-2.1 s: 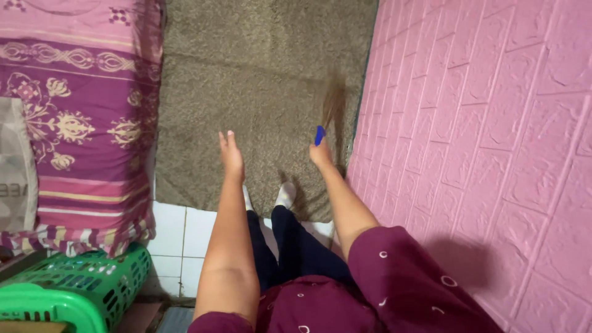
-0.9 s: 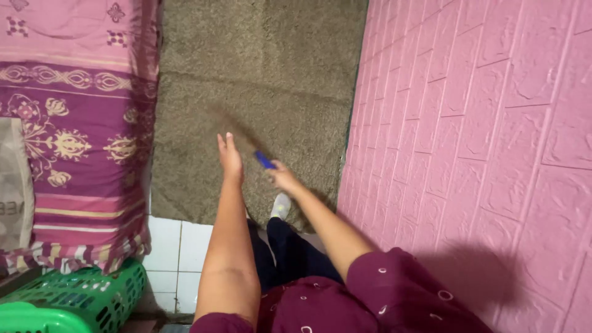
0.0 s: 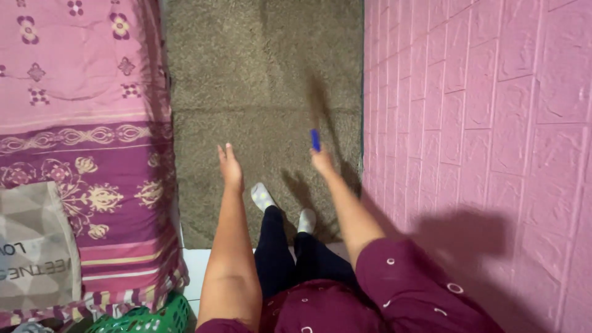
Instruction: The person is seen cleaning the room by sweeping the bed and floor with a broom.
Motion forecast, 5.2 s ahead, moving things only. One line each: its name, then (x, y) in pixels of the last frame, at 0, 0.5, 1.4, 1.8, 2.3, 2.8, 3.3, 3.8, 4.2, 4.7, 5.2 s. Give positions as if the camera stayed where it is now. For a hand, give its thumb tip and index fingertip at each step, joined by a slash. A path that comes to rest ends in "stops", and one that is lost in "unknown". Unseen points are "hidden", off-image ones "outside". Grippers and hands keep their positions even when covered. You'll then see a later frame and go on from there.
stick broom with blue handle: (313, 111) (234, 154) (274, 89) (235, 179) (253, 124) (228, 148) (246, 249) (237, 214) (232, 232) (248, 270) (245, 292)
left hand: (228, 145)/(219, 145) (220, 135)/(212, 135) (227, 137)/(219, 140) (230, 139)/(223, 144) (227, 175)/(222, 181) (225, 216)/(224, 220) (226, 242)/(226, 243) (239, 266)/(242, 266) (228, 283)/(232, 281) (237, 293)/(241, 291) (244, 308)/(249, 305)
right hand: (311, 148)/(317, 142) (259, 175)/(257, 168) (290, 121)/(294, 110) (279, 182)/(272, 179) (278, 151)/(279, 141) (267, 166)/(262, 151) (269, 241)/(263, 235) (272, 224)/(267, 216) (282, 236)/(269, 221) (282, 270)/(270, 258) (277, 272)/(266, 265)

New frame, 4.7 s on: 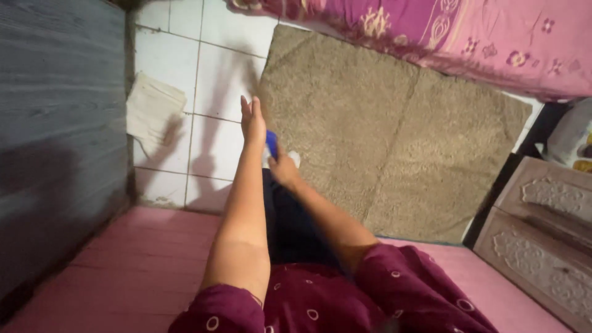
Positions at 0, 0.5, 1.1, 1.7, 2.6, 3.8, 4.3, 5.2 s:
stick broom with blue handle: (265, 111) (238, 101) (175, 94) (213, 95) (164, 91) (228, 61) (240, 46) (227, 66)
left hand: (255, 98)/(241, 96) (238, 106)/(225, 104) (197, 99)/(187, 96) (169, 79)/(163, 77) (141, 82)/(138, 84) (178, 58)/(171, 56) (127, 37)/(135, 40) (136, 78)/(135, 80)
right hand: (264, 155)/(272, 139) (262, 149)/(265, 133) (207, 154)/(211, 140) (212, 142)/(225, 128) (193, 118)/(195, 110) (251, 113)/(256, 101) (266, 98)/(275, 82) (215, 101)/(218, 105)

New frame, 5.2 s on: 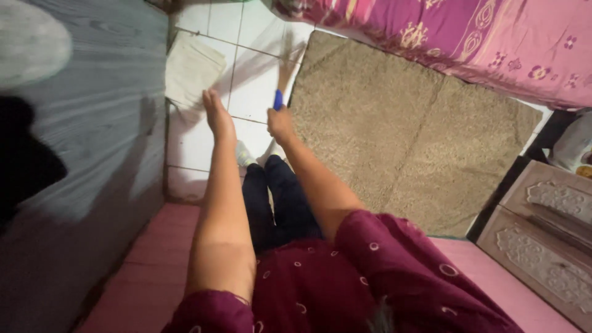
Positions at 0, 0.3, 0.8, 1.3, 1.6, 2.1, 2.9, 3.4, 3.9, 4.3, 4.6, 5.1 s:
stick broom with blue handle: (283, 76) (230, 52) (242, 70) (223, 75) (226, 74) (247, 76) (274, 79) (291, 78) (300, 94) (257, 174) (271, 126) (242, 207)
left hand: (212, 91)/(203, 90) (192, 104)/(187, 101) (162, 91)/(160, 85) (169, 90)/(167, 89) (161, 87)/(159, 87) (165, 88)/(163, 88) (183, 99)/(177, 98) (204, 118)/(197, 117) (231, 130)/(222, 129) (229, 167)/(222, 167) (228, 178)/(223, 177) (232, 180)/(226, 178)
right hand: (270, 109)/(270, 112) (236, 83)/(235, 88) (236, 102)/(243, 102) (224, 115)/(234, 111) (222, 106)/(234, 101) (240, 109)/(252, 106) (269, 115)/(276, 109) (294, 115)/(301, 105) (310, 124)/(313, 115) (290, 176)/(285, 167) (300, 141)/(300, 133) (269, 214)/(262, 206)

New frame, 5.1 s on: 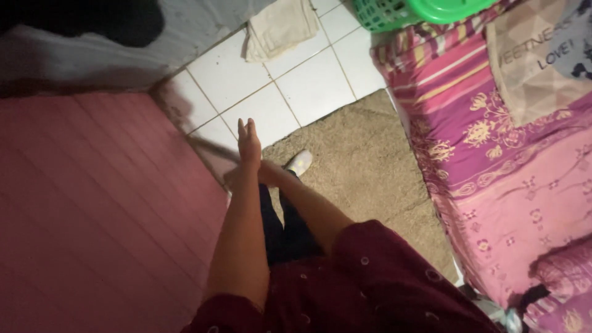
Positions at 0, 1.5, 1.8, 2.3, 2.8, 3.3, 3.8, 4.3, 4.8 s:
stick broom with blue handle: (227, 153) (246, 114) (298, 121) (327, 120) (335, 100) (321, 88) (340, 116) (471, 112) hidden
left hand: (250, 121)/(239, 118) (232, 122)/(223, 122) (243, 109)/(232, 108) (264, 94)/(251, 91) (248, 78)/(235, 75) (229, 84)/(212, 76) (241, 137)/(223, 123) (249, 174)/(220, 158) (181, 221)/(143, 189)
right hand: (244, 178)/(242, 168) (270, 142)/(270, 134) (318, 145)/(317, 143) (340, 146)/(339, 146) (340, 145)/(329, 145) (307, 104)/(308, 109) (315, 153)/(313, 155) (366, 211)/(380, 184) (416, 307)/(473, 282)

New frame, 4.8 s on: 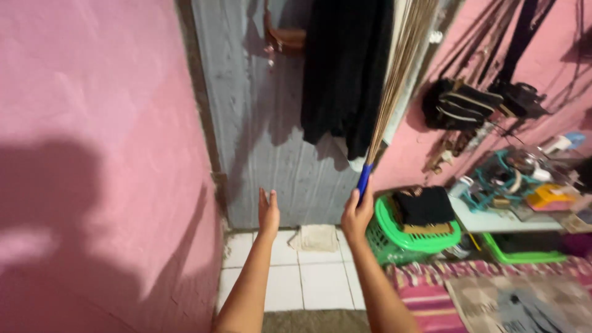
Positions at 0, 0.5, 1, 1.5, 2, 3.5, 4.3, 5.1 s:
stick broom with blue handle: (388, 106) outside (269, 47) (249, 99) (243, 109) (249, 74) (233, 100) (264, 81)
left hand: (273, 191)/(261, 187) (239, 165)/(229, 161) (207, 136)/(199, 133) (211, 171)/(203, 169) (224, 177)/(213, 175) (219, 181)/(214, 181) (225, 185)/(212, 180) (227, 178)/(219, 175)
right hand: (355, 191)/(368, 176) outside (273, 93)/(280, 77) (273, 165)/(279, 152) (270, 181)/(272, 167) (277, 162)/(278, 150) (266, 175)/(271, 158) (296, 165)/(288, 156)

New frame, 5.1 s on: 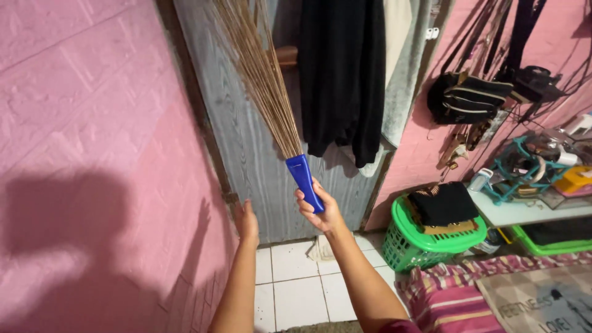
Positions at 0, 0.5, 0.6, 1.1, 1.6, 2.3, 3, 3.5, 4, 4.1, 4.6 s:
stick broom with blue handle: (275, 106) (245, 133) (232, 143) (243, 178) (234, 162) (243, 159) (334, 138) (322, 137) (295, 134) (275, 145) (291, 124)
left hand: (248, 201)/(239, 198) (247, 203)/(238, 202) (243, 207)/(235, 205) (239, 218)/(235, 222) (244, 218)/(243, 217) (252, 217)/(250, 219) (269, 215)/(265, 217) (281, 210)/(282, 209) stops
right hand: (315, 184)/(306, 176) (280, 205)/(282, 189) (278, 215)/(281, 201) (289, 238)/(289, 222) (277, 235)/(281, 215) (313, 234)/(317, 216) (356, 235)/(365, 220) (341, 229)/(350, 211) (341, 205)/(344, 186) (337, 220)/(339, 200) (341, 189)/(344, 170)

